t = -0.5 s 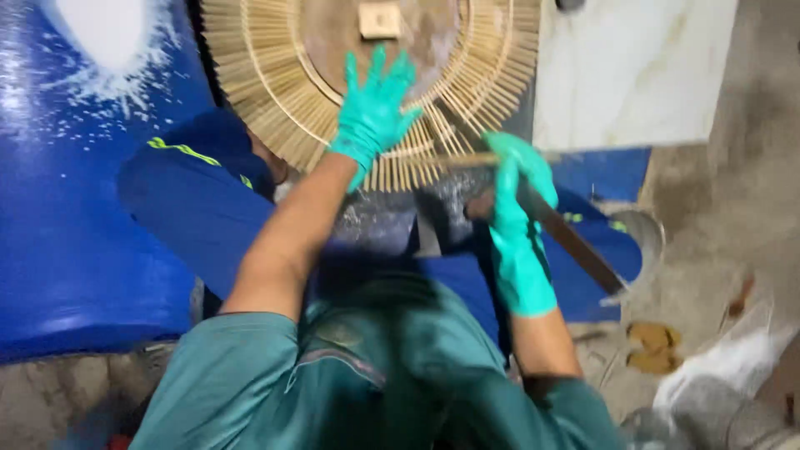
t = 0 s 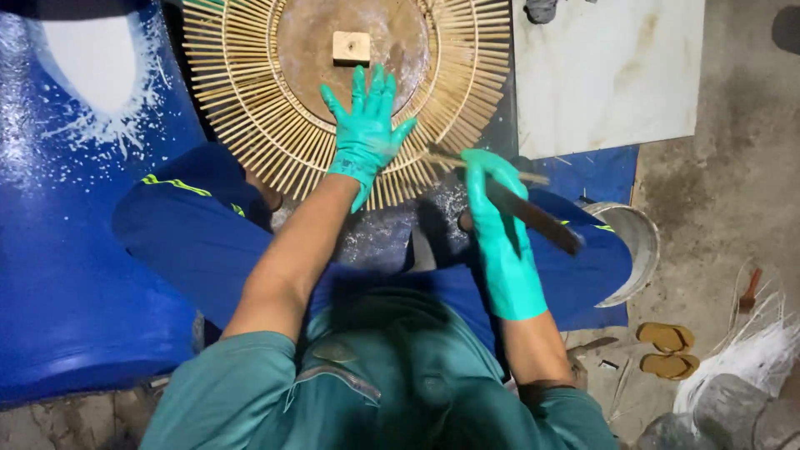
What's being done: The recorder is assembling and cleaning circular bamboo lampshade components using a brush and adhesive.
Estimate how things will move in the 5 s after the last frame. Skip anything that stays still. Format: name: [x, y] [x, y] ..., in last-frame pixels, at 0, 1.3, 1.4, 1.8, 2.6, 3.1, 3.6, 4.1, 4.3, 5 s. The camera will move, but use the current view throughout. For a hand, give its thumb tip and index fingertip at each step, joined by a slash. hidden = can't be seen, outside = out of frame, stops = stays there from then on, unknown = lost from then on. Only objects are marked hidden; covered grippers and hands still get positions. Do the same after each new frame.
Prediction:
round bamboo spoke lampshade frame on wooden disc: [351, 48] [358, 59] [364, 52] [369, 53] [395, 50] [392, 43] [396, 42] [399, 49] [399, 50] [403, 55]
long dark flat metal blade: [506, 200] [520, 215] [533, 224] [525, 213] [570, 197] [482, 219] [479, 214] [479, 221] [476, 221] [490, 217]
left hand: [412, 127]/[393, 82] [413, 134]/[404, 84] [412, 136]/[404, 86] [397, 147]/[398, 100] [379, 144]/[361, 90] [393, 140]/[368, 80] [391, 140]/[370, 80] [377, 147]/[369, 84] [367, 142]/[368, 83] [383, 132]/[364, 52]
right hand: [479, 172]/[478, 162] [494, 181]/[493, 169] [500, 179]/[499, 168] [499, 180]/[497, 169] [523, 182]/[530, 166] [485, 209]/[474, 185] [483, 204]/[467, 206] [488, 209]/[471, 211] [484, 210]/[468, 209] [485, 206]/[466, 205]

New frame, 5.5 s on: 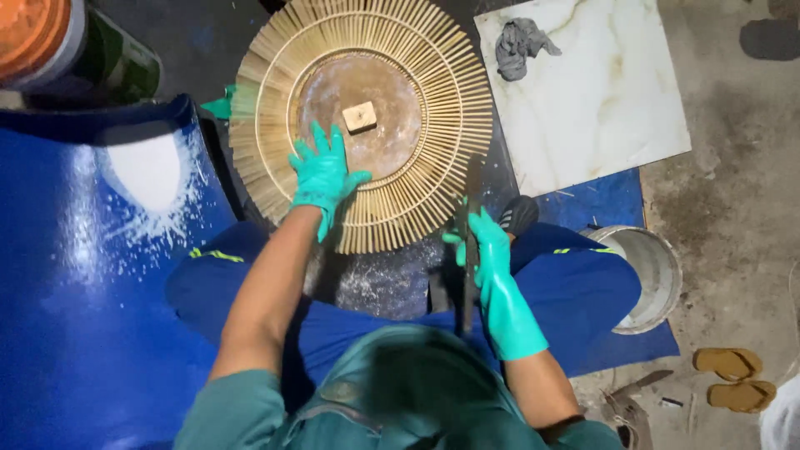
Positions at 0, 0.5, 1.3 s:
round bamboo spoke lampshade frame on wooden disc: [360, 117] [356, 109] [354, 97]
long dark flat metal blade: [471, 241] [581, 219] [649, 255]
left hand: [368, 175]/[330, 122] [353, 182]/[328, 145] [315, 160]/[319, 162]
right hand: [470, 220]/[460, 219] [582, 214]/[560, 223] [626, 253]/[665, 260]

